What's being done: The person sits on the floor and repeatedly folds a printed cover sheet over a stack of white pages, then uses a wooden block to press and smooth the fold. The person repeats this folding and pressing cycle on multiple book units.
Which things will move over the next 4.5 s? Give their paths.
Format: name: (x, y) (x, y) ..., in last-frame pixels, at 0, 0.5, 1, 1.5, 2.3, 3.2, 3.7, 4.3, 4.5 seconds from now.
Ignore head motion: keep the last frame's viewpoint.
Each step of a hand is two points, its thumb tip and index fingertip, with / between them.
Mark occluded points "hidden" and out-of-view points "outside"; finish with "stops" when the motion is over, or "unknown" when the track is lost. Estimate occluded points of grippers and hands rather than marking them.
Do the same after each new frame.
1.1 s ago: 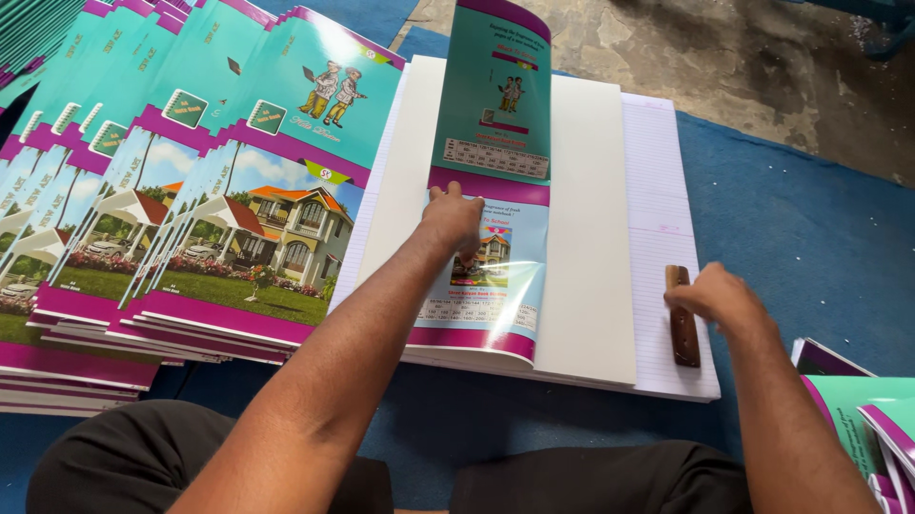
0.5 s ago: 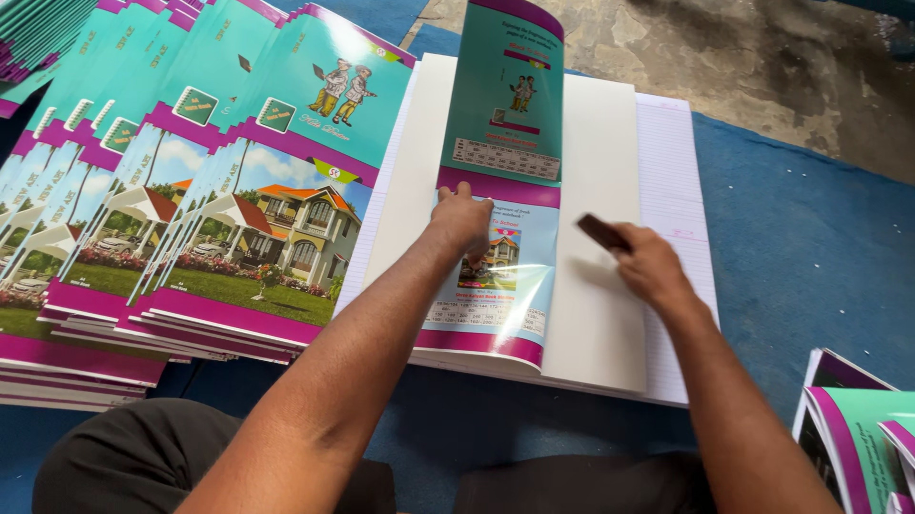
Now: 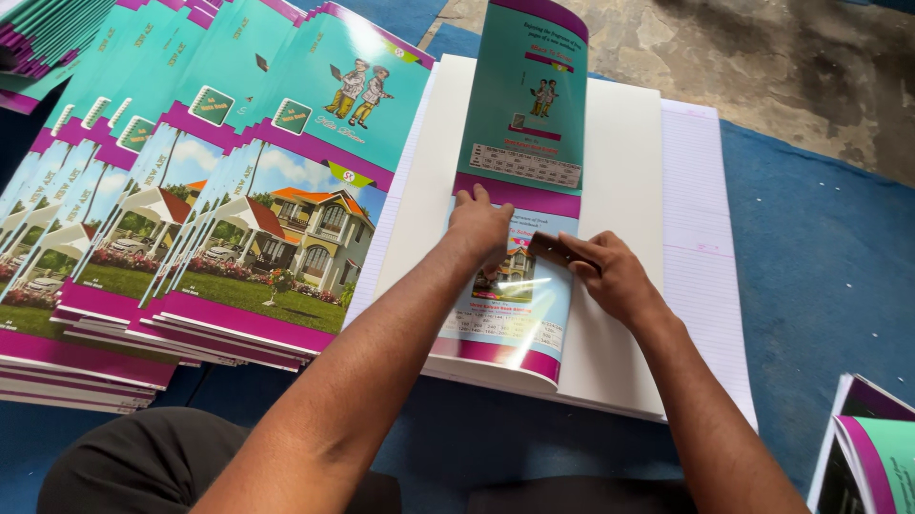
brown wooden block: (562, 253) (571, 187) (575, 140) (586, 104) (588, 84) (564, 164) (555, 210) (547, 301) (546, 339)
left hand: (485, 277)/(505, 210) (484, 267)/(510, 204) (486, 259)/(507, 204) (500, 244)/(506, 203) (499, 251)/(505, 203) (486, 252)/(501, 202) (479, 262)/(493, 192) (482, 264)/(485, 192) (480, 265)/(484, 194)
right hand: (573, 266)/(559, 234) (584, 203)/(576, 175) (587, 156)/(583, 127) (591, 118)/(597, 91) (590, 102)/(595, 78) (573, 179)/(572, 153) (569, 225)/(563, 199) (564, 311)/(548, 288) (566, 345)/(541, 320)

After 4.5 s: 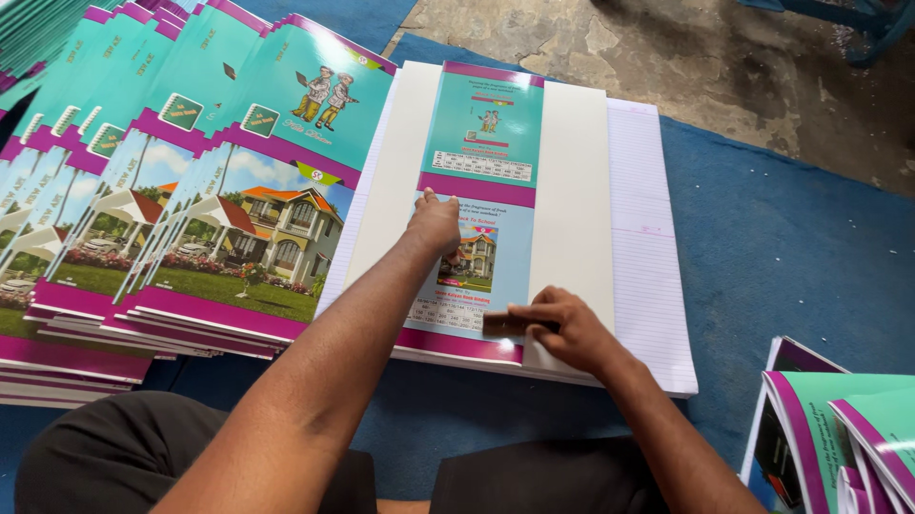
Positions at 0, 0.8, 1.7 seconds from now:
brown wooden block: (513, 326) (539, 306) (652, 293)
left hand: (451, 261)/(453, 193) (450, 260)/(448, 196) (529, 289)/(496, 225)
right hand: (532, 331)/(508, 309) (552, 320)/(541, 294) (643, 310)/(657, 291)

